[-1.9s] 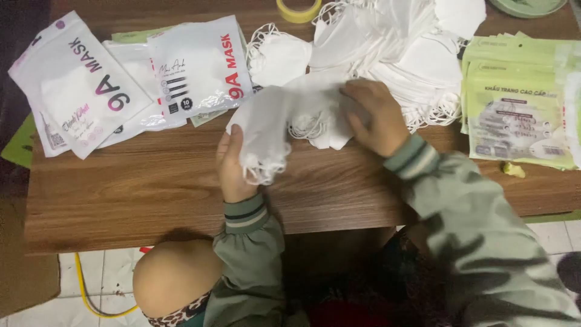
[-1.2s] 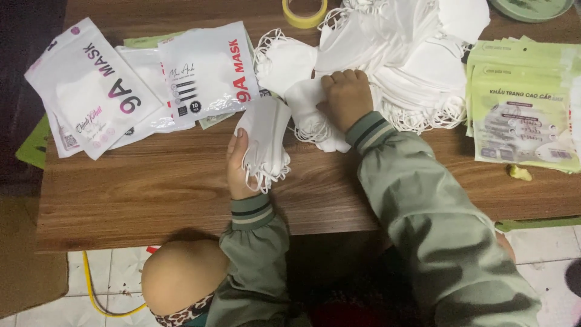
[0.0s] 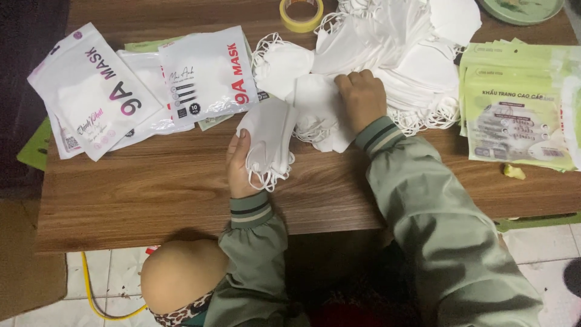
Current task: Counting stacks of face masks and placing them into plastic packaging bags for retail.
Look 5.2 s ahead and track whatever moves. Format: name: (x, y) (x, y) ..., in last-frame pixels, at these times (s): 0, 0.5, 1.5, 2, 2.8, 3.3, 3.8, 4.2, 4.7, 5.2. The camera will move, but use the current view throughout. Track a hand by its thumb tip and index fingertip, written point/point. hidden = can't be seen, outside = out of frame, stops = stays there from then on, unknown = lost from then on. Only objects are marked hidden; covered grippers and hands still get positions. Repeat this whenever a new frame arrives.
stack of white face masks: (269, 141) (284, 135) (315, 166) (319, 171) (324, 170) (337, 168) (311, 152) (317, 155) stops
left hand: (244, 130)/(250, 125) (261, 130)/(266, 128) (299, 143)/(290, 123) (282, 134)/(305, 134) (302, 141)/(317, 138) (353, 201)/(333, 132) (295, 139)/(302, 123) (305, 137)/(313, 122) (306, 139)/(311, 124) (305, 141)/(312, 128)
right hand: (347, 85)/(342, 84) (398, 68)/(400, 67) (333, 178)/(319, 155) (317, 188)/(319, 153) (320, 179)/(317, 154) (334, 180)/(333, 151) (362, 137)/(351, 119) (349, 149)/(342, 131) (346, 155)/(340, 135) (348, 153)/(351, 107)

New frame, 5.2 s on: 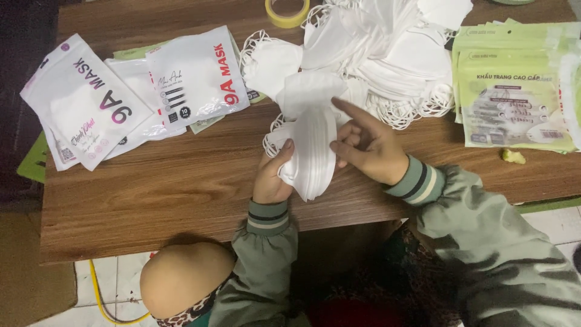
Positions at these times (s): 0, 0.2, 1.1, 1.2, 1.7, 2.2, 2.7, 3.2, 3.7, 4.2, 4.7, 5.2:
right hand: (334, 149)/(334, 103) (331, 145)/(320, 138) (330, 153)/(330, 114) (332, 152)/(331, 111) (332, 147)/(325, 135) (334, 146)/(325, 134) (333, 151)/(327, 134) (325, 155)/(320, 136) (328, 149)/(320, 135) (329, 157)/(324, 134) (326, 159)/(321, 135) (324, 155)/(320, 137)

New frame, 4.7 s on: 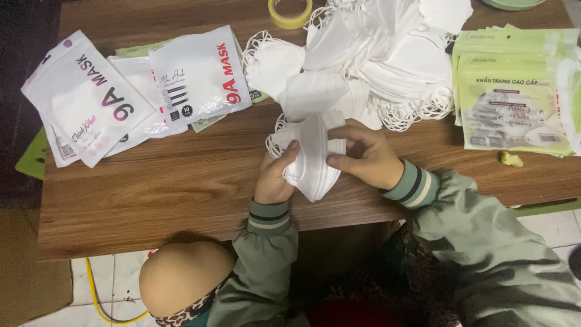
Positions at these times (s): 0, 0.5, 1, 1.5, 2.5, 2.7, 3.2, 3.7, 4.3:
stack of white face masks: (311, 155) (312, 155) (312, 155) (313, 155) (321, 164) (319, 159) (324, 156) (282, 129) (194, 137)
green mask packaging bag: (511, 104) (511, 104) (511, 104) (511, 104) (511, 104) (511, 104) (511, 104) (511, 104) (522, 98)
left hand: (296, 140)/(301, 122) (296, 140)/(300, 121) (297, 138)/(302, 123) (301, 138)/(301, 121) (331, 174)/(305, 121) (325, 198)/(301, 121) (327, 171)/(322, 146) (293, 142)/(272, 115) (212, 159)/(210, 133)
right hand: (328, 159)/(324, 134) (327, 155)/(323, 137) (331, 153)/(327, 130) (333, 151)/(329, 124) (322, 172)/(319, 154) (325, 165)/(326, 148) (327, 161)/(325, 137) (433, 116)/(434, 110) (477, 122)/(480, 129)

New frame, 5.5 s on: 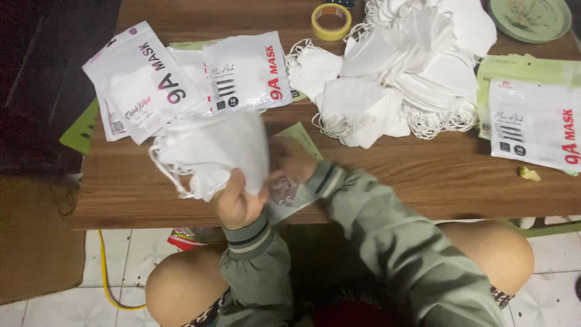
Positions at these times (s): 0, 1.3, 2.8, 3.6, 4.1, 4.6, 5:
stack of white face masks: (218, 153) (399, 121) (395, 122) (394, 122) (392, 124) (387, 126) (387, 127)
green mask packaging bag: (290, 173) (292, 165) (283, 170) (277, 171) stops
left hand: (235, 167)/(238, 142) (329, 161)/(308, 128) (306, 159)/(296, 139) (306, 166)/(298, 147) (304, 167)/(298, 150) (300, 184)/(287, 179) (306, 184)/(292, 165)
right hand: (256, 148)/(252, 143) (397, 129)/(389, 118) (390, 129)/(385, 120) (390, 130)/(384, 117) (389, 133)/(383, 118) (392, 134)/(382, 123) (390, 135)/(379, 121)

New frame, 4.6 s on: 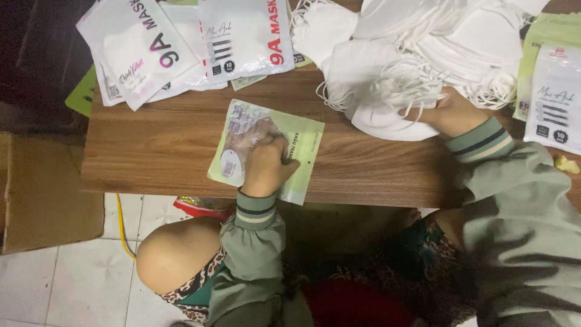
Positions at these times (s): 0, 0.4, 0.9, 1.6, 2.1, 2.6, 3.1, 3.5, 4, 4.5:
stack of white face masks: (395, 105) (394, 107) (396, 107) (321, 146) (326, 142) (326, 155) (320, 156) (295, 146) (264, 63) (233, 40)
green mask packaging bag: (267, 151) (267, 151) (264, 150) (279, 159) (269, 158) (290, 146) (325, 150) (298, 130) (269, 49) (237, 31)
left hand: (296, 164)/(282, 157) (304, 164)/(290, 142) (287, 157)/(291, 145) (318, 144)/(305, 131) (288, 140)/(288, 132) (320, 143)/(319, 127) (307, 134)/(284, 115) (267, 119)/(262, 112) (217, 118)/(210, 113) (131, 85)/(143, 97)
right hand: (400, 115)/(391, 101) (396, 116)/(386, 99) (397, 116)/(389, 100) (317, 151)/(318, 128) (322, 146)/(325, 131) (306, 157)/(302, 142) (321, 130)/(319, 119) (329, 95)/(326, 88) (265, 85)/(278, 74) (240, 47)/(256, 33)

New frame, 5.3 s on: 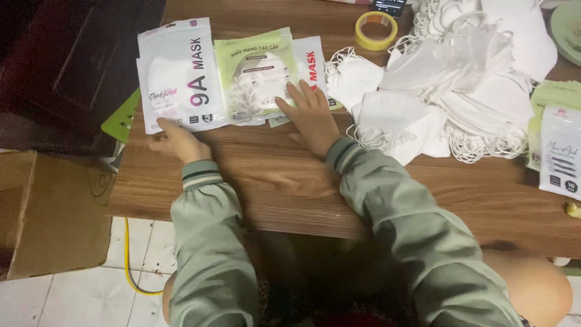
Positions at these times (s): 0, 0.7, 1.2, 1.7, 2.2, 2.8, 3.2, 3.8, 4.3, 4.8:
white and purple 9A mask bag: (180, 74) (184, 69) (188, 66) stops
small pile of white face masks: (390, 125) (390, 125) (390, 125) (393, 125) (381, 128) (403, 138) (398, 139) (416, 122) (412, 134) (405, 135)
single white face mask: hidden hidden hidden hidden hidden hidden (408, 139) (412, 160) (379, 164) (382, 167)
left hand: (160, 118)/(148, 137) (195, 95)/(158, 104) (344, 119)/(340, 108) (341, 127)/(342, 119) (334, 128)/(338, 122) (361, 138)/(363, 131) (366, 139)/(368, 134) (392, 149)/(387, 130) (359, 145)/(365, 144) (363, 147)/(368, 147)
right hand: (292, 136)/(277, 100) (344, 113)/(345, 92) (413, 125)/(413, 119) (402, 110)/(405, 97) (393, 107)/(390, 97) (435, 134)/(436, 121) (422, 138)/(427, 126) (431, 149)/(430, 145) (424, 141)/(431, 119) (424, 146)/(428, 124)

